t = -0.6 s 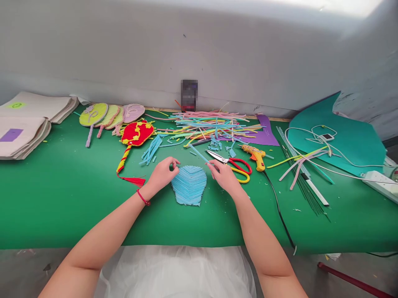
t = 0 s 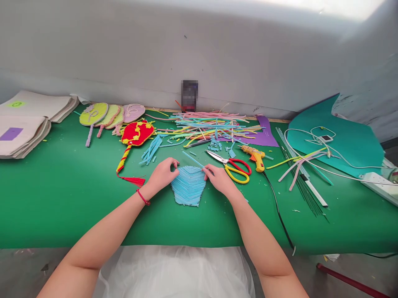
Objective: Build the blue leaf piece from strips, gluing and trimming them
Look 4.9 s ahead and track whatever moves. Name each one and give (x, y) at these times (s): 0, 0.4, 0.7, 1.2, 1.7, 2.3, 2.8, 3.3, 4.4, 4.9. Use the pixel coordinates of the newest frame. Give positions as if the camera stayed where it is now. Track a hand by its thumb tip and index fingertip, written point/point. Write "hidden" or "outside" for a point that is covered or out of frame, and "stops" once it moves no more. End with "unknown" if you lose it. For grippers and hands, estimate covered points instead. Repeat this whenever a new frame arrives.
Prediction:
long light blue pipe cleaner: (215, 175) (215, 174) (214, 175) (208, 172) (213, 181) (212, 184) stops
blue pipe-cleaner leaf piece: (188, 185) (188, 185) (188, 186) (188, 182) (186, 178) (186, 178) (185, 178) (186, 179) (187, 183) (186, 183)
left hand: (175, 170)/(177, 168) (181, 173)/(178, 170) (183, 172)/(178, 169) (184, 167)/(184, 162) (181, 163)/(184, 161) (181, 163)/(182, 160) (182, 164)/(181, 160) (183, 165)/(181, 162) (187, 168)/(187, 166) (185, 168)/(187, 165)
right hand: (205, 169)/(203, 174) (205, 168)/(202, 171) (205, 168)/(202, 172) (204, 171)/(207, 180) (203, 179)/(211, 187) (203, 181)/(211, 188) (200, 176)/(206, 184) (198, 176)/(202, 179) (194, 175)/(194, 177) (195, 176)/(195, 178)

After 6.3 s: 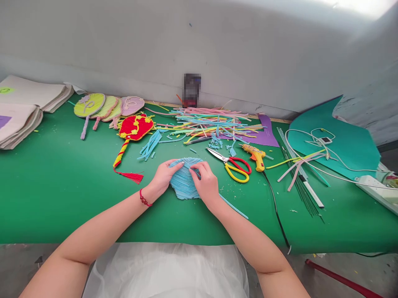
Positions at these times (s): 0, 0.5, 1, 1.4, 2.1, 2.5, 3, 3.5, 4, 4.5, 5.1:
long light blue pipe cleaner: (211, 187) (211, 185) (211, 184) (216, 178) (220, 168) (217, 165) (215, 163) (220, 166) (222, 164) (227, 165) (226, 166)
right hand: (192, 170)/(190, 170) (193, 170)/(190, 170) (193, 170)/(190, 170) (193, 169)/(191, 172) (199, 170)/(191, 173) (208, 166)/(202, 167) (207, 165)/(206, 161) (193, 170)/(193, 168) (193, 169)/(192, 169) stops

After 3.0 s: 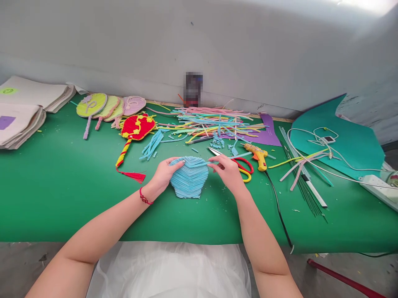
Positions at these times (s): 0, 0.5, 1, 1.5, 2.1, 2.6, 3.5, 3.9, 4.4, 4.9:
long light blue pipe cleaner: (218, 162) (222, 165) (224, 164) (229, 165) (229, 165) (221, 170) (225, 169) stops
right hand: (209, 164)/(208, 161) (195, 170)/(195, 167) (195, 169)/(194, 169) (194, 168)/(193, 169) (194, 169)/(193, 172) (194, 167)/(192, 167) (195, 169)/(193, 171) (196, 169)/(193, 170) (195, 168)/(192, 167) (196, 168)/(191, 167)

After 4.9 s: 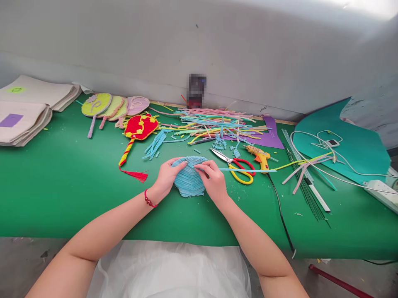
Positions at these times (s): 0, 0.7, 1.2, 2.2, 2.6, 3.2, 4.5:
long light blue pipe cleaner: (229, 170) (234, 167) (226, 161) (218, 167) stops
left hand: (189, 162)/(187, 159) (190, 163)/(188, 160) (190, 165)/(189, 162) (191, 165)/(190, 161) (193, 171)/(191, 166) (192, 169)/(190, 166) (192, 166)/(190, 164)
right hand: (198, 169)/(194, 168) (199, 169)/(194, 170) (199, 171)/(195, 172) (206, 169)/(205, 168) stops

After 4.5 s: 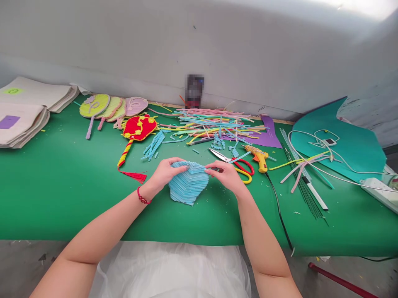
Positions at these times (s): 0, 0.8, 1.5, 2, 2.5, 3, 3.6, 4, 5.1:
long light blue pipe cleaner: (219, 167) (218, 166) (216, 164) (220, 164) (217, 160) (214, 161) (213, 161) (213, 161) (211, 164)
yellow hot glue gun: (259, 156) (259, 156) (259, 156) (260, 155) (277, 144) (237, 147) (224, 152) (223, 151) (203, 158)
left hand: (191, 167)/(188, 164) (190, 165)/(188, 164) (185, 166)/(185, 163) (188, 166)/(187, 163) (188, 167)/(186, 164) (183, 170)/(183, 160) (181, 168)/(182, 166) (182, 168)/(181, 169) (178, 169)/(177, 168)
right hand: (206, 170)/(204, 170) (207, 169)/(205, 166) (248, 155)/(247, 155) (256, 157)/(263, 161) (275, 149)/(277, 152) (239, 151)/(239, 153) (216, 162)/(226, 157) (217, 162)/(227, 155) (205, 167)/(209, 158)

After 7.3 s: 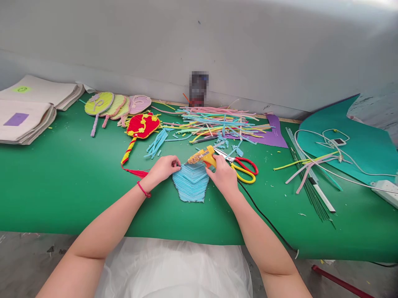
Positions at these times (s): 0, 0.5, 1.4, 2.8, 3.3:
yellow hot glue gun: (206, 156) (207, 156) (206, 156) (212, 160) (215, 160)
right hand: (209, 166)/(212, 157) (210, 166)/(213, 158) (210, 166)/(212, 158) (219, 169)/(219, 161) (221, 171)/(222, 163)

